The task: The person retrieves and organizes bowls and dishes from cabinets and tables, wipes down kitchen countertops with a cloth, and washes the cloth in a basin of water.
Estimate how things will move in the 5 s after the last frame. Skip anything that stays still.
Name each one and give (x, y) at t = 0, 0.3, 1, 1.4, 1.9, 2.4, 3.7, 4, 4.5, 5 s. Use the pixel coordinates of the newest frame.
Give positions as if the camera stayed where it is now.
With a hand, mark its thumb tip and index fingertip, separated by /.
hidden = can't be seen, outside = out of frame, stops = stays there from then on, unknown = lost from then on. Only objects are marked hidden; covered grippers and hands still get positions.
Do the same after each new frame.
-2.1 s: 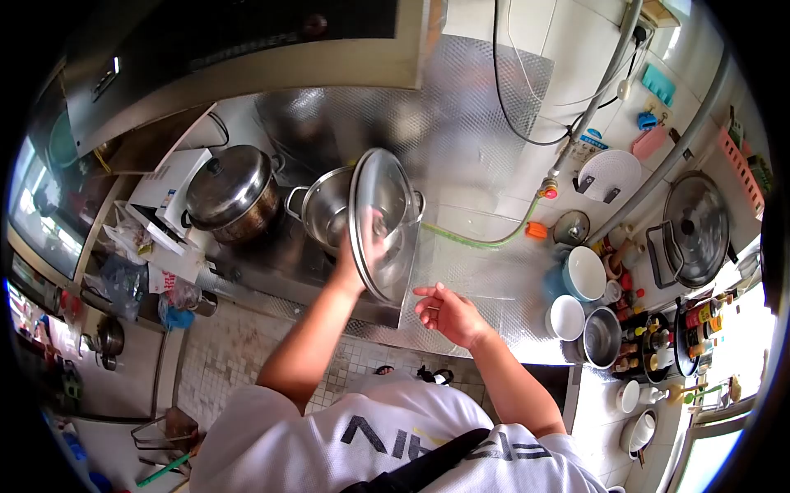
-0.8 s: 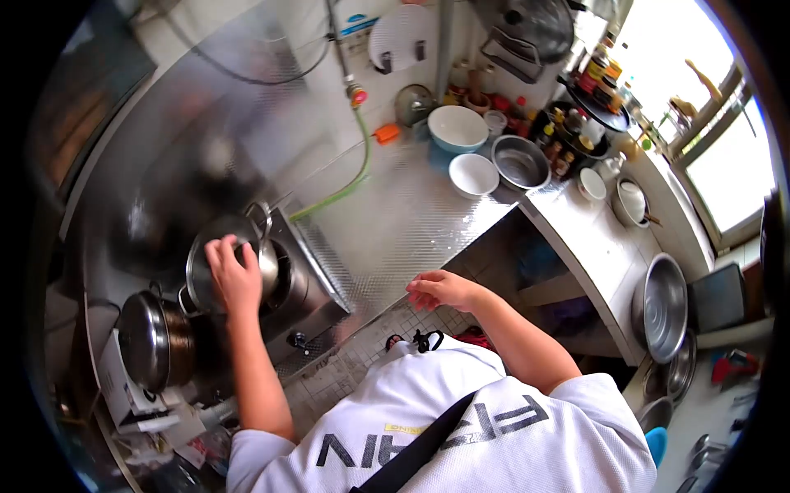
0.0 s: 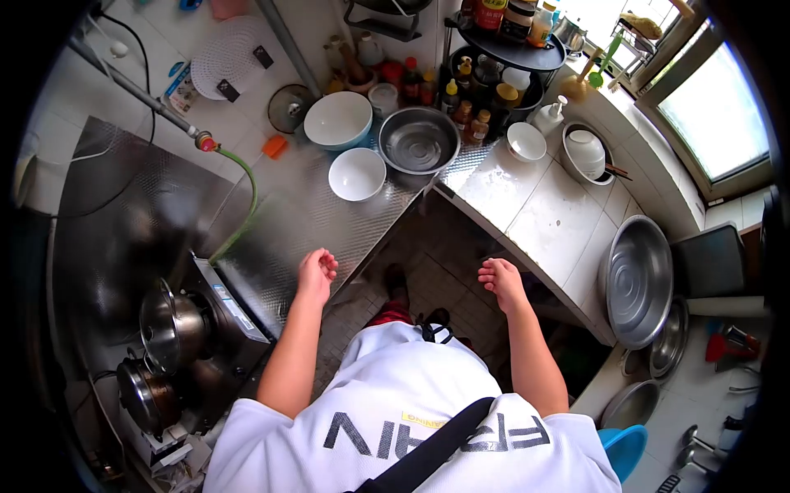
medium white bowl: (357, 175) (357, 175) (325, 181) (299, 176) (300, 146) (520, 131) (603, 141) (598, 142) stops
small steel basin: (418, 141) (418, 141) (417, 141) (419, 145) (391, 183) (362, 185) stops
left hand: (322, 249)/(325, 254) (338, 200)/(339, 205) (313, 196)/(315, 192) (296, 193)/(295, 190) (293, 163)/(295, 155) (500, 136)/(506, 130) (603, 159)/(610, 123) (600, 157)/(602, 123) (602, 158)/(609, 140) (373, 168)/(371, 153)
right hand: (491, 259)/(485, 265) (478, 228)/(474, 233) (450, 159)/(457, 165) (448, 160)/(449, 163) (424, 192)/(425, 194) (573, 152)/(557, 161) (619, 142)/(608, 154) (613, 144)/(604, 160) (622, 149)/(619, 156) (520, 182)/(519, 183)

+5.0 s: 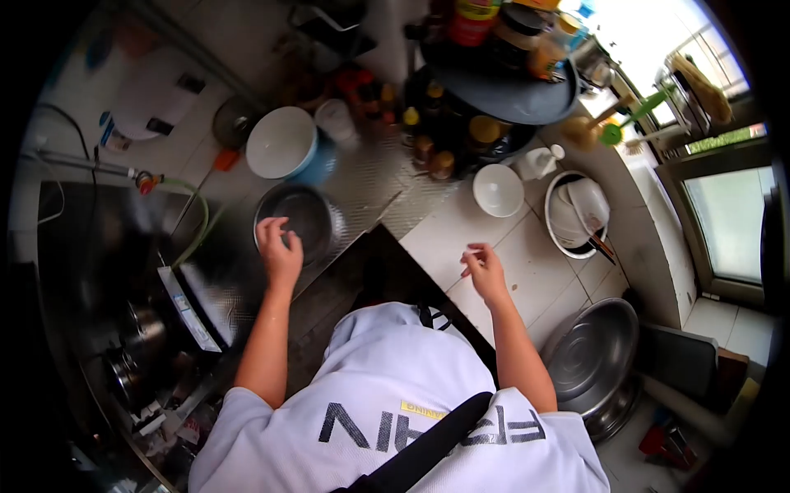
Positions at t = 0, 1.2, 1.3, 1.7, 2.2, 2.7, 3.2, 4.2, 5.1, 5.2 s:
small steel basin: (298, 223) (298, 223) (298, 223) (298, 223) (298, 223) (298, 223) (298, 223) (285, 228) (335, 195) (337, 187)
small white floral bowl: (497, 190) (613, 275) (620, 284) (628, 260) (624, 224) (608, 213) stops
large blue cartoon bowl with white inside: (285, 144) (285, 144) (285, 144) (285, 144) (285, 144) (285, 144) (285, 144) (285, 144) (236, 183) (228, 199)
left hand: (290, 234)/(287, 219) (296, 222)/(297, 207) (304, 223)/(305, 207) (323, 222)/(326, 205) (314, 246)/(317, 228) (312, 255)/(314, 239) (299, 252)/(299, 235) (248, 194)/(251, 195) (216, 216)/(204, 203) (211, 234)/(202, 223)
right hand: (469, 252)/(471, 248) (606, 295)/(612, 296) (613, 303)/(617, 304) (624, 280)/(628, 285) (624, 239)/(631, 249) (603, 230)/(622, 223) (602, 243)/(626, 223) (328, 230)/(336, 225) (387, 218)/(390, 220) (387, 211)/(390, 212)

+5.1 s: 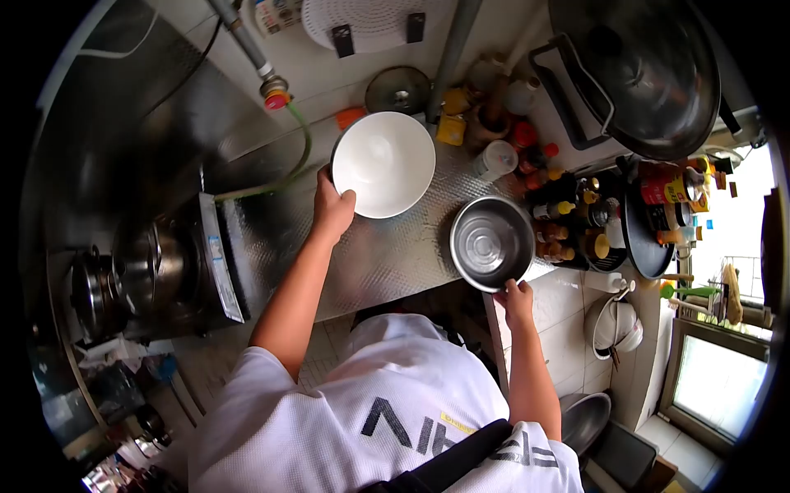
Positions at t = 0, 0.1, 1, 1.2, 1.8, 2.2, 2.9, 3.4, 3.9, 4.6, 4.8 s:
small steel basin: (491, 244) (494, 237) (599, 352) (599, 352) hidden hidden hidden hidden hidden hidden hidden
large blue cartoon bowl with white inside: (384, 165) (371, 178) (656, 349) (679, 389) outside outside outside outside (172, 487) (128, 467) (123, 465)
left hand: (345, 189)/(333, 163) (336, 209)/(323, 186) (644, 364)/(673, 357) (677, 395)/(697, 404) (628, 486)/outside outside outside outside outside/(178, 492) (134, 477)/(135, 473) (128, 476)/(129, 471)
right hand: (508, 279)/(505, 280) (507, 271)/(506, 271) (656, 374)/(655, 369) (676, 407)/(678, 400) outside outside (217, 491)/(219, 484) (205, 400)/(209, 401) (149, 457)/(152, 455) (119, 461)/(119, 457) (116, 459)/(115, 454)

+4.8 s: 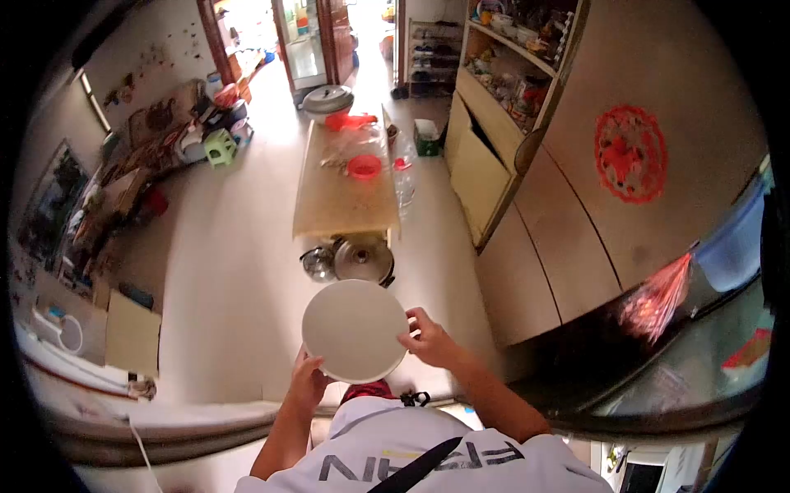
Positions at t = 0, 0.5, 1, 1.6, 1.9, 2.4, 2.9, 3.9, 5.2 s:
large blue cartoon bowl with white inside: (355, 330) (424, 141) (489, 33) outside (558, 1) (572, 15) (578, 23) stops
left hand: (320, 357)/(324, 337) (391, 138)/(404, 143) (461, 22)/(471, 33) outside outside (560, 3)/(564, 8) (570, 10)/(571, 14) (564, 9)/(563, 15) (508, 20)/(511, 20)
right hand: (397, 336)/(405, 319) (462, 173)/(473, 164) (507, 39)/(521, 35) outside (566, 0)/(571, 3) (578, 9)/(581, 12) (581, 17)/(588, 22) (582, 17)/(590, 23) (520, 14)/(528, 17)

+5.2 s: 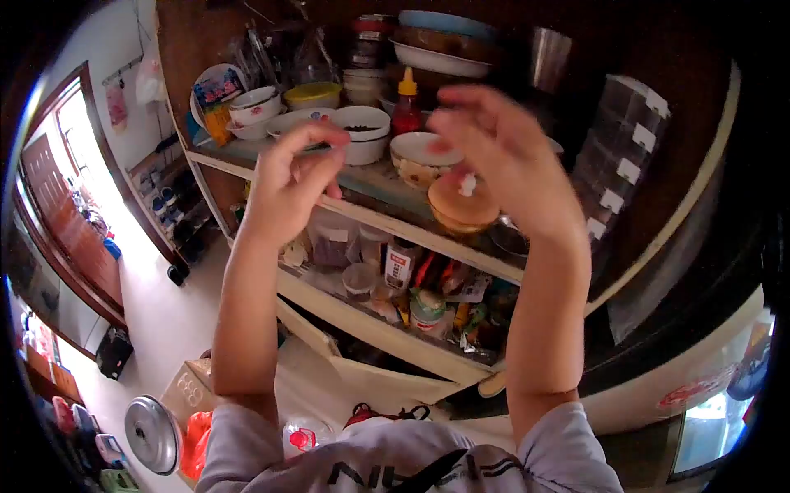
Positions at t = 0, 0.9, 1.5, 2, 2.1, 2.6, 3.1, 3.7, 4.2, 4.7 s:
large blue cartoon bowl with white inside: (447, 25) (447, 25) (437, 25) (437, 24) (436, 24) (433, 23) (431, 22) (434, 22) (445, 28) (446, 25)
wide white bowl: (441, 62) (441, 62) (429, 61) (429, 61) (427, 60) (425, 57) (421, 56) (421, 56) (434, 64) (436, 61)
left hand: (340, 157)/(344, 147) (405, 48)/(389, 33) (406, 48)/(402, 41) (407, 48)/(404, 39) (407, 48)/(403, 39) (400, 34)/(388, 30) (393, 25)/(395, 30) (385, 14)/(387, 23) (401, 11)/(410, 27) (402, 6)/(412, 23)
right hand: (437, 126)/(443, 109) (481, 21)/(489, 37) (479, 26)/(487, 40) (485, 25)/(491, 39) (483, 24)/(490, 38) (485, 23)/(494, 35) (483, 19)/(499, 36) (487, 20)/(505, 36) (486, 18)/(474, 33) (476, 6)/(472, 24)

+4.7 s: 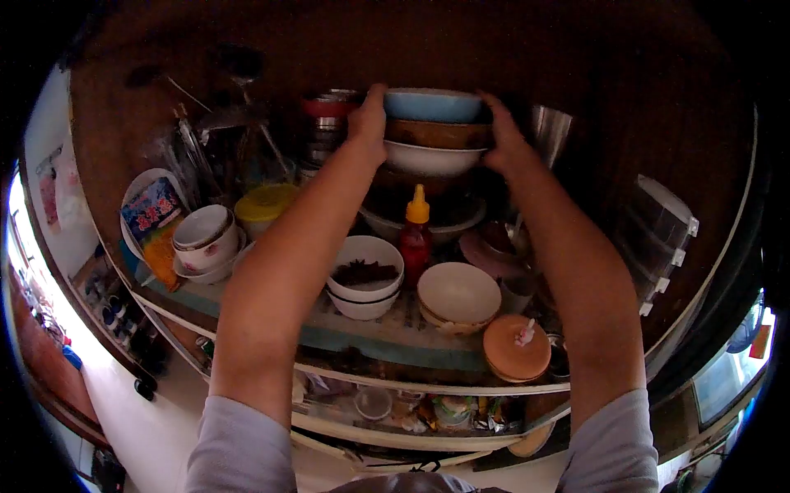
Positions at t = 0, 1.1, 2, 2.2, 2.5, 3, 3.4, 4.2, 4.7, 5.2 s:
large blue cartoon bowl with white inside: (432, 105) (62, 341) hidden hidden hidden outside hidden hidden hidden hidden
brown patterned bowl: (436, 134) (167, 359) hidden hidden outside outside outside hidden hidden hidden
wide white bowl: (433, 160) (254, 490) hidden hidden hidden outside hidden hidden hidden hidden

